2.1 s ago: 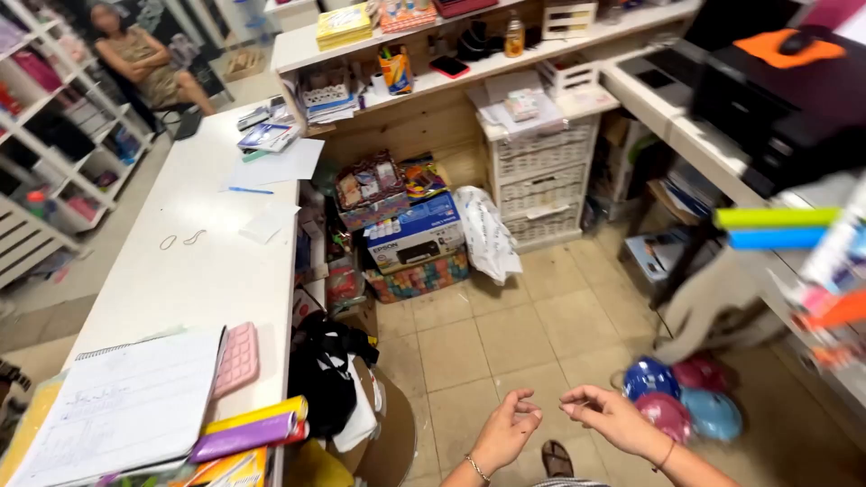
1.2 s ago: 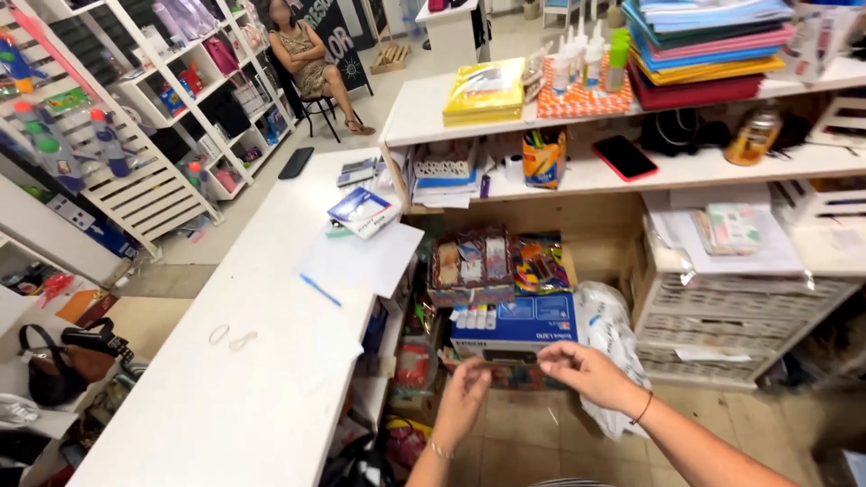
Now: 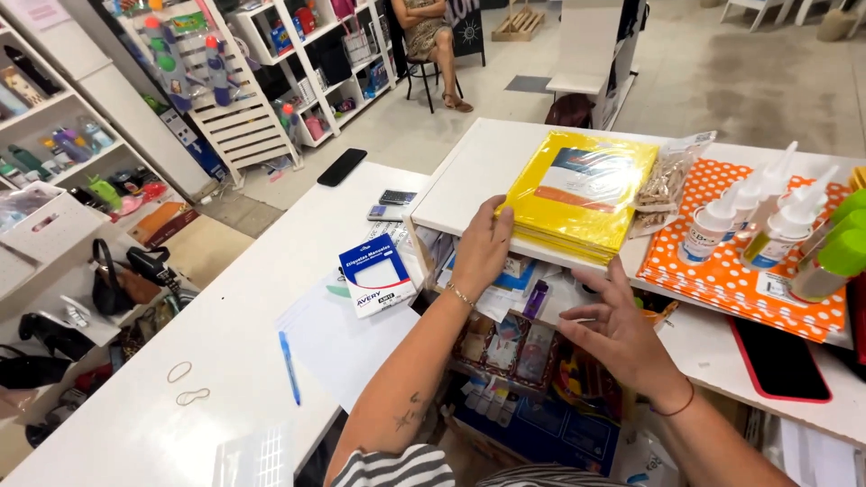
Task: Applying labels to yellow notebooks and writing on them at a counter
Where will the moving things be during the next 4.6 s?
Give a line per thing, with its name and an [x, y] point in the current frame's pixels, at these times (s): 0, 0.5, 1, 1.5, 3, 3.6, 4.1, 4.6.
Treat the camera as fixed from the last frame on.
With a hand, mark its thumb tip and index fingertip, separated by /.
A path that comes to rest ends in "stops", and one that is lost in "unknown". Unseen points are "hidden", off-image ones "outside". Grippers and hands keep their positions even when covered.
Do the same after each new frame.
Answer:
stack of yellow notebooks: [579, 192] [545, 213] [508, 231] [341, 376] outside outside outside outside
clear plastic wrap: [579, 192] [545, 213] [508, 231] [341, 376] outside outside outside outside
pair of tan rubber bands: [187, 384] [187, 384] [187, 384] [187, 384] [173, 374] [254, 350] [241, 359] [241, 359]
left hand: [508, 209]/[505, 197] [459, 232]/[456, 232] [449, 274]/[452, 272] [302, 457]/[305, 440] outside outside outside outside
right hand: [563, 327]/[570, 273] [573, 349]/[585, 290] [588, 325]/[595, 291] [402, 400]/[385, 370] [186, 380]/[183, 366] [261, 352]/[274, 341] outside outside

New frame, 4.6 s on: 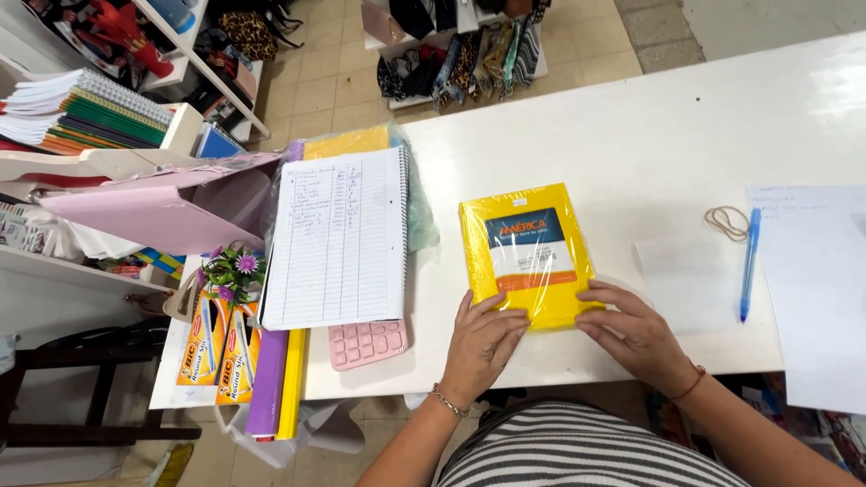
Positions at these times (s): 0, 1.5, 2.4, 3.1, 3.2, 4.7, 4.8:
stack of yellow notebooks: [528, 258] [559, 262] [549, 267] stops
clear plastic wrap: [528, 258] [559, 262] [549, 273] stops
left hand: [523, 330]/[528, 323] [487, 302]/[490, 272] [543, 296]/[523, 288] [516, 260]/[496, 280] [517, 262]/[496, 282] [511, 352]/[494, 339] [506, 352]/[498, 341]
right hand: [582, 328]/[575, 320] [604, 287]/[603, 248] [567, 299]/[574, 293] [565, 296]/[578, 296] [563, 297]/[579, 298] [564, 355]/[585, 345] [566, 355]/[590, 348]

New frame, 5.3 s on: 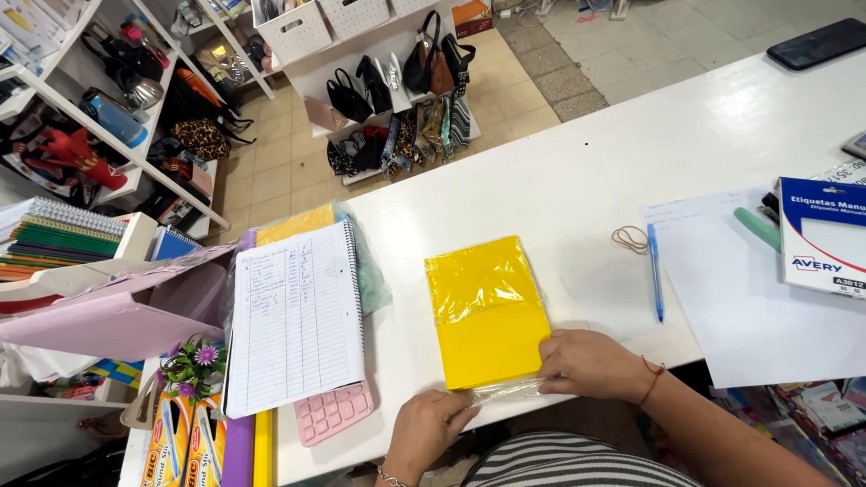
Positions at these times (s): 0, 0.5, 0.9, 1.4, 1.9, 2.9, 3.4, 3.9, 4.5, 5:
stack of yellow notebooks: [489, 311] [491, 311] [491, 311] [484, 302] [486, 292] [470, 268] stops
clear plastic wrap: [489, 311] [491, 311] [491, 314] [487, 317] [491, 316] [476, 274] [472, 271] [471, 256] stops
left hand: [477, 411]/[468, 404] [456, 369]/[434, 347] [478, 379]/[436, 340] [474, 370]/[436, 335] [466, 346]/[404, 296] [440, 279]/[403, 247] [439, 273]/[400, 242] [429, 268]/[404, 237] stops
right hand: [539, 394]/[549, 386] [552, 363]/[558, 361] [557, 375]/[547, 328] [547, 358]/[540, 304] [555, 304]/[552, 260] [539, 257]/[532, 253] [532, 260]/[529, 257] [535, 213]/[534, 204] [534, 240]/[528, 232] [534, 241]/[522, 225]

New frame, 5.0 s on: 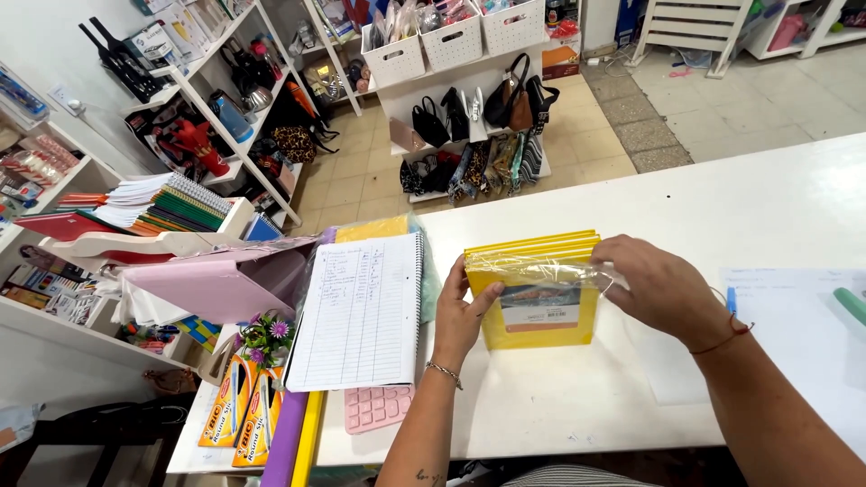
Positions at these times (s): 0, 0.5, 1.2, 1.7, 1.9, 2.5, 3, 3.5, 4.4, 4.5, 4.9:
clear plastic wrap: [541, 281] [542, 283] [540, 288] [537, 289] [536, 288] [534, 285] [538, 288] [537, 310] [532, 315] [529, 319] [532, 365]
left hand: [501, 284]/[479, 253] [500, 285]/[480, 254] [502, 287]/[470, 253] [501, 287]/[470, 253] [499, 289]/[469, 255] [503, 288]/[467, 254] [503, 289]/[469, 254] [498, 296]/[469, 260] [450, 293]/[456, 308] [435, 309]/[436, 330] [496, 400]/[480, 373]
right hand: [605, 278]/[595, 261] [611, 262]/[607, 257] [617, 248]/[600, 268] [589, 261]/[599, 267] [591, 261]/[601, 262] [604, 259]/[609, 267] [608, 262]/[608, 268] [573, 307]/[586, 311] [565, 287]/[571, 260] [568, 283]/[573, 260] [571, 276]/[569, 248]

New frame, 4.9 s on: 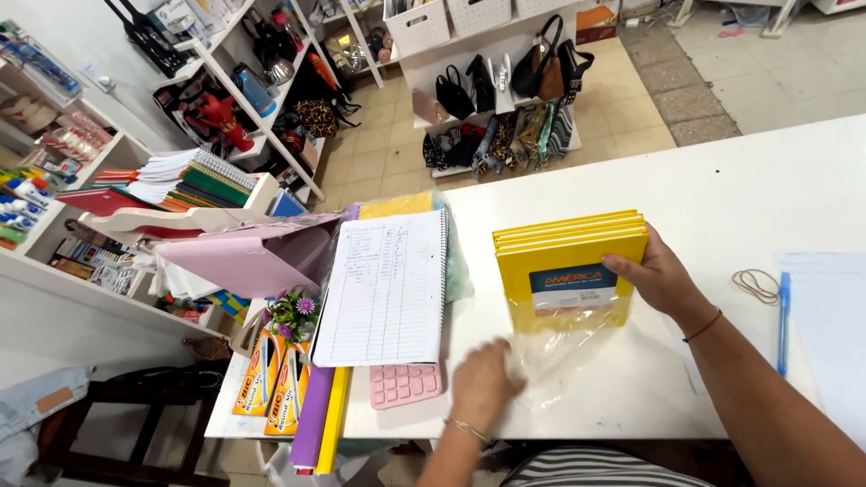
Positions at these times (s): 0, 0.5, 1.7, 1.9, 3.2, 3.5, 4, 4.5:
stack of yellow notebooks: [570, 272] [572, 273] [569, 277] [596, 247] [576, 296] stops
clear plastic wrap: [562, 348] [562, 366] [571, 386] [571, 386] [577, 330] [578, 346] [512, 367] [488, 293]
left hand: [522, 382]/[506, 354] [555, 311]/[529, 289] [553, 343]/[523, 297] [531, 345]/[503, 293] [562, 361]/[563, 363] [533, 321]/[582, 324] [486, 314]/[513, 327] [458, 324]/[508, 310]
right hand: [608, 257]/[606, 227] [596, 297]/[597, 267] [583, 302]/[592, 277] [606, 258]/[612, 251] [566, 318]/[557, 292] [601, 331]/[589, 307] [505, 396]/[488, 364] [470, 298]/[501, 313]

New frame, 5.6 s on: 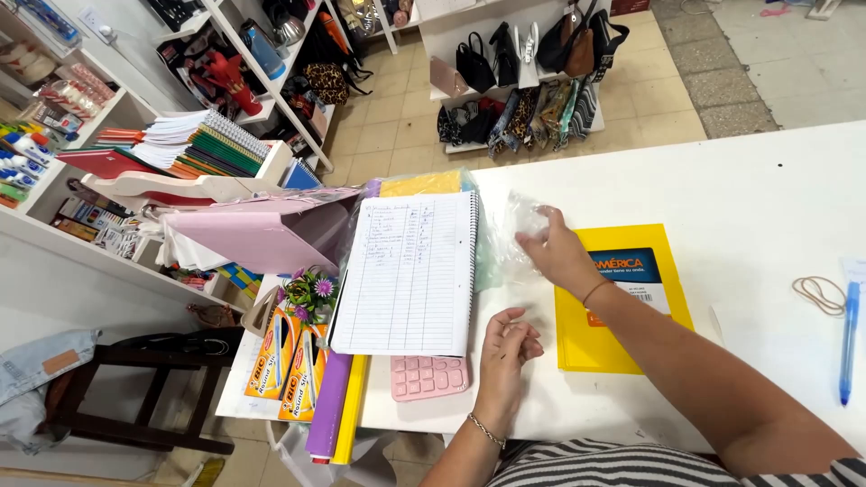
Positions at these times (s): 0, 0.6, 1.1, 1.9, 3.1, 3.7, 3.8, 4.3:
stack of yellow notebooks: [622, 296] [622, 296] [622, 296] [622, 298] [635, 283] stops
blue ballpoint pen: [848, 342] [848, 342] [848, 342] [848, 342] [791, 407] outside outside outside
left hand: [524, 325]/[522, 313] [516, 329]/[517, 320] [516, 335]/[509, 322] [590, 334]/[564, 303] [695, 404]/[698, 396] [721, 374]/[738, 363] [721, 382]/[740, 380] [705, 365]/[729, 345]
right hand: [518, 236]/[538, 213] [515, 287]/[499, 278] [500, 258]/[506, 228] [673, 334]/[684, 304] [772, 379]/[762, 355] [827, 343]/[832, 336] [826, 339]/[812, 354] [764, 369]/[762, 366]

